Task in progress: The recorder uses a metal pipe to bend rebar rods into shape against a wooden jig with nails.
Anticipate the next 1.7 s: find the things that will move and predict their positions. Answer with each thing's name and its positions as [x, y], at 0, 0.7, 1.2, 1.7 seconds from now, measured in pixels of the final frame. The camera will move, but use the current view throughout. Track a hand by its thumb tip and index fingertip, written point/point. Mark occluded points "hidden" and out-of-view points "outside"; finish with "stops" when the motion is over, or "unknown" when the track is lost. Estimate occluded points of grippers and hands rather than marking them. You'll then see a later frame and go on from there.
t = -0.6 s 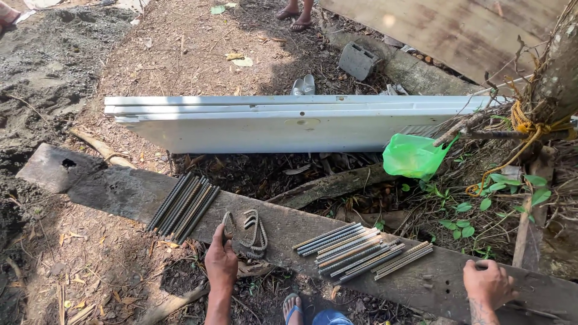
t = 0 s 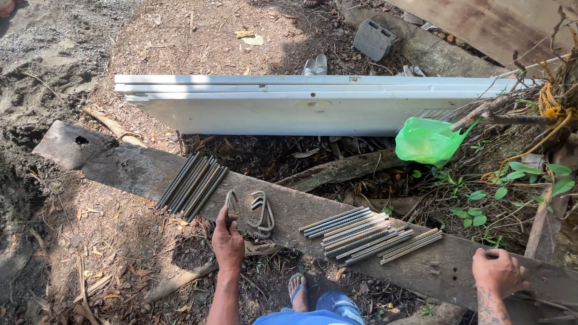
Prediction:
left hand: [234, 223]/[227, 206] [237, 222]/[231, 210] [231, 224]/[223, 210] [228, 225]/[222, 217]

